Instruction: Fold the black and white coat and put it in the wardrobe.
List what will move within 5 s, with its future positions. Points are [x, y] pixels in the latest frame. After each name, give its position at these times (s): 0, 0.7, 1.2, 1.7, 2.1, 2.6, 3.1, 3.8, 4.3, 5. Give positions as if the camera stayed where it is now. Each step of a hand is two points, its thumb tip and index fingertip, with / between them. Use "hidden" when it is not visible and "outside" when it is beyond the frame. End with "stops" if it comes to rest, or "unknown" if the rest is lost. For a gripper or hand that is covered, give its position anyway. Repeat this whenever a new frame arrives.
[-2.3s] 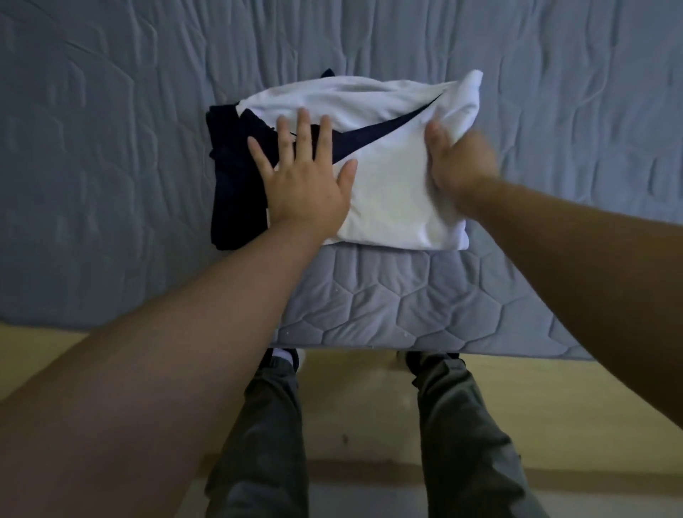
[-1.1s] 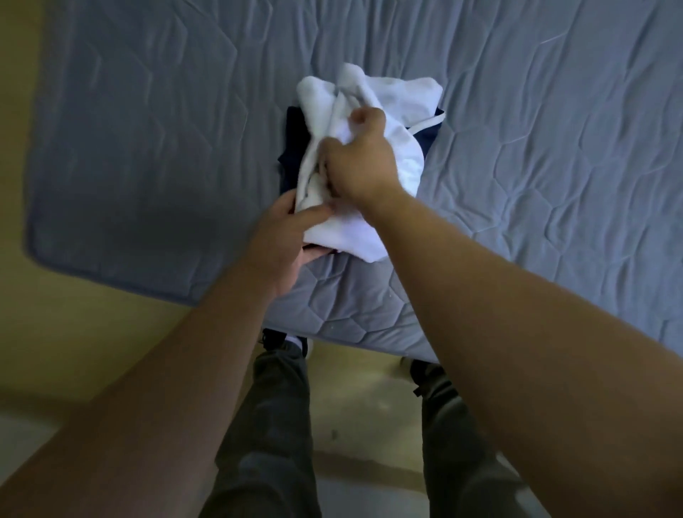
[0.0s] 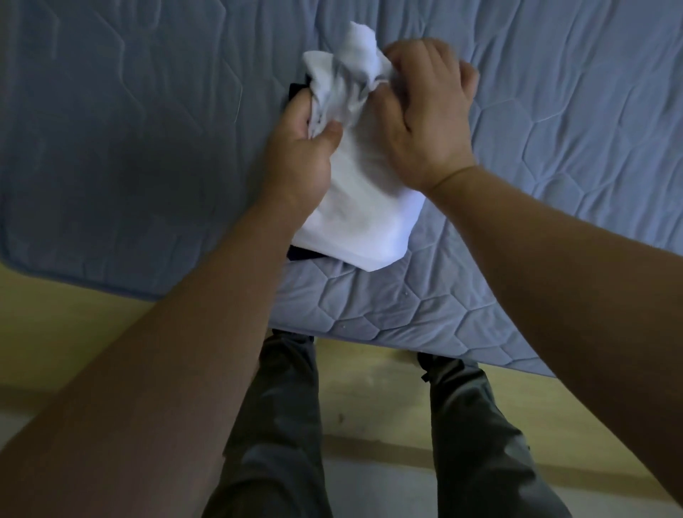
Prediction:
left hand: [333, 127]/[335, 101] [327, 149]/[316, 153] [314, 149]/[311, 155] [369, 109]/[347, 95] [332, 149]/[289, 148] [367, 176]/[310, 161] unknown
right hand: [384, 87]/[389, 75] outside/[357, 20] outside/[356, 13] outside/[357, 21] outside [422, 132]/[420, 169] unknown

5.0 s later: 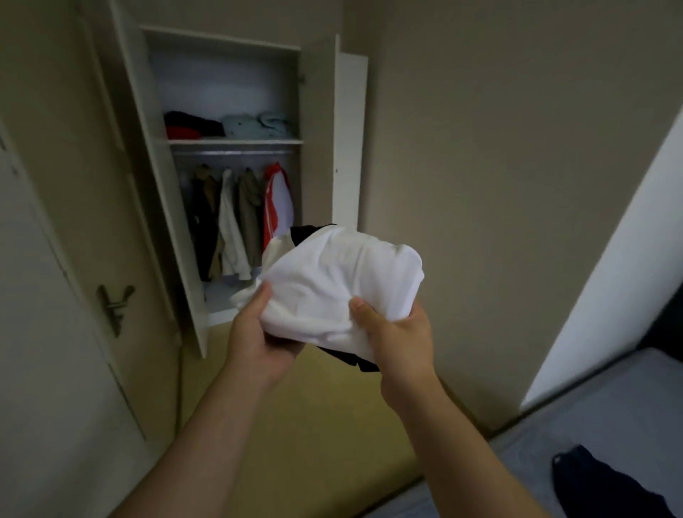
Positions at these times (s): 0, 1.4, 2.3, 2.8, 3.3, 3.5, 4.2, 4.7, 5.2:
black and white coat: [333, 288] [246, 150] [238, 116] [236, 127] [234, 128] [234, 131] [224, 128] [226, 124] hidden
left hand: [274, 279]/[286, 282] [224, 148]/[223, 152] [224, 118]/[221, 118] [230, 114]/[219, 121] [233, 126]/[228, 124] [234, 130]/[227, 129] [225, 132]/[219, 127] [235, 124]/[234, 123] [287, 145]/[287, 146]
right hand: [352, 300]/[367, 289] [257, 152]/[263, 156] [250, 115]/[249, 116] [247, 129]/[247, 129] [235, 127]/[245, 132] [235, 132]/[239, 134] [234, 135]/[236, 134] [245, 127]/[248, 133] [293, 145]/[294, 152]

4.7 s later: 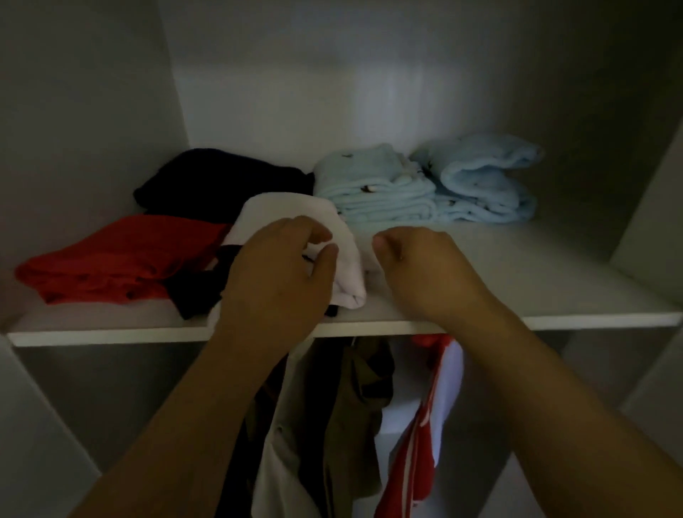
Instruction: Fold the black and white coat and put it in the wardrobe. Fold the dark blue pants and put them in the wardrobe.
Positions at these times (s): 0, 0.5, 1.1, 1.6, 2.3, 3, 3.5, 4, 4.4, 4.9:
left hand: [329, 244]/[325, 234] outside unknown
right hand: [379, 244]/[389, 273] outside unknown

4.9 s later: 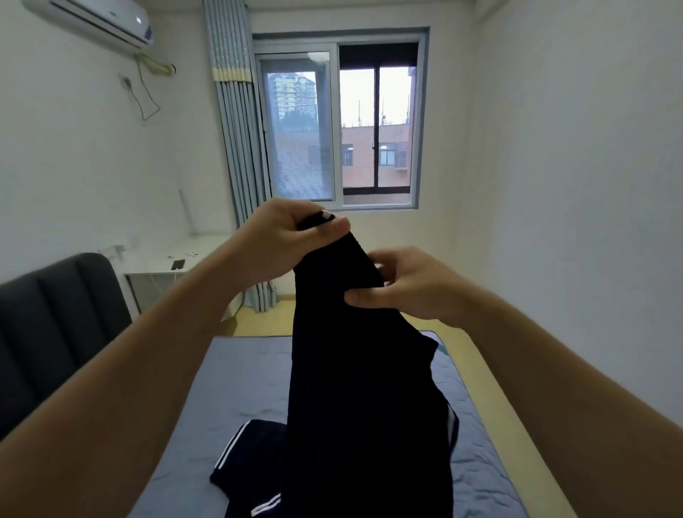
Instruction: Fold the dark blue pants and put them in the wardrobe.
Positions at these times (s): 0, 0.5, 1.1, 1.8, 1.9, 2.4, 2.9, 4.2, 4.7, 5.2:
dark blue pants with white stripes: [363, 390] [356, 379] [391, 390] [412, 377] [420, 370] [465, 371] [443, 330] outside outside outside
left hand: [347, 224]/[323, 246] [319, 235]/[325, 247] [357, 290]/[359, 298] [403, 265]/[400, 255] [413, 263]/[416, 241] [458, 282]/[445, 288] [430, 223]/[430, 214] outside outside outside
right hand: [349, 292]/[344, 271] [371, 276]/[377, 290] [393, 276]/[405, 284] [446, 277]/[461, 274] [456, 270]/[472, 264] [493, 285]/[484, 286] [463, 224]/[459, 218] outside outside [506, 504]/[503, 510]

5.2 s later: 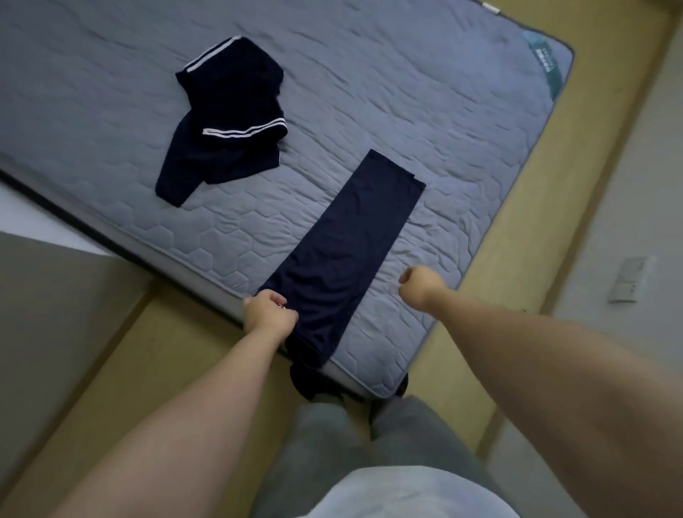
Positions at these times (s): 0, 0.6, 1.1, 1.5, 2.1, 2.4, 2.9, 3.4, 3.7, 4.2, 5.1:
dark blue pants with white stripes: [336, 256] [356, 235] [353, 230] [355, 228] [363, 235] [362, 240] [382, 230] [384, 226] [382, 225] [378, 220] [378, 218]
left hand: [293, 315]/[287, 305] [332, 241]/[330, 247] [366, 268]/[368, 260] [367, 264]/[362, 266] [385, 276]/[377, 274] [361, 263]/[362, 257] [406, 183]/[403, 188] [413, 172]/[418, 167] [404, 177]/[408, 172] [392, 163]/[400, 154] [388, 225]/[365, 214]
right hand: [407, 281]/[404, 281] [405, 209]/[405, 205] [405, 187]/[405, 195] [408, 188]/[410, 192] [417, 196]/[418, 200] [413, 197]/[415, 201] [414, 196]/[416, 200] [413, 199]/[412, 204] [420, 182]/[422, 181] [403, 179]/[411, 176] [408, 182]/[407, 182]

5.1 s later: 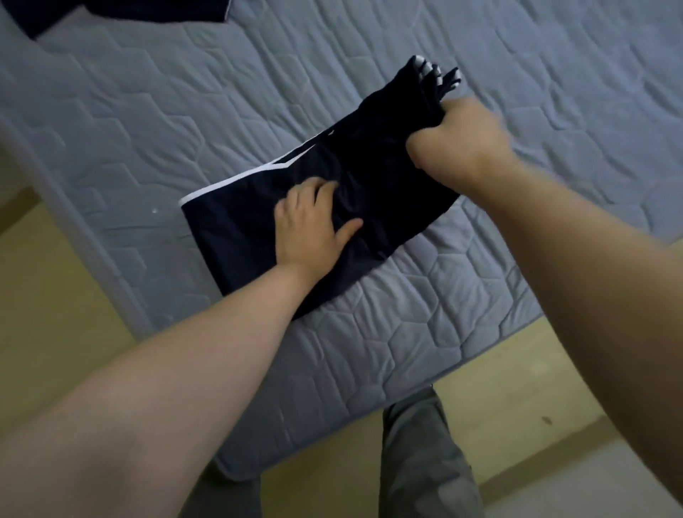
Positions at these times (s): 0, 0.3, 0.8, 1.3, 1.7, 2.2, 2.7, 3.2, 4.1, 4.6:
dark blue pants with white stripes: [336, 198] [257, 227] [260, 240] [270, 239] [43, 323] hidden hidden hidden hidden hidden
left hand: [361, 218]/[329, 178] [182, 184]/[255, 187] [228, 234]/[223, 245] [232, 233]/[236, 250] outside/[1, 269] unknown
right hand: [426, 144]/[425, 143] [238, 233]/[266, 188] [266, 270]/[246, 238] [301, 223]/[335, 205] [176, 305]/[220, 258] unknown

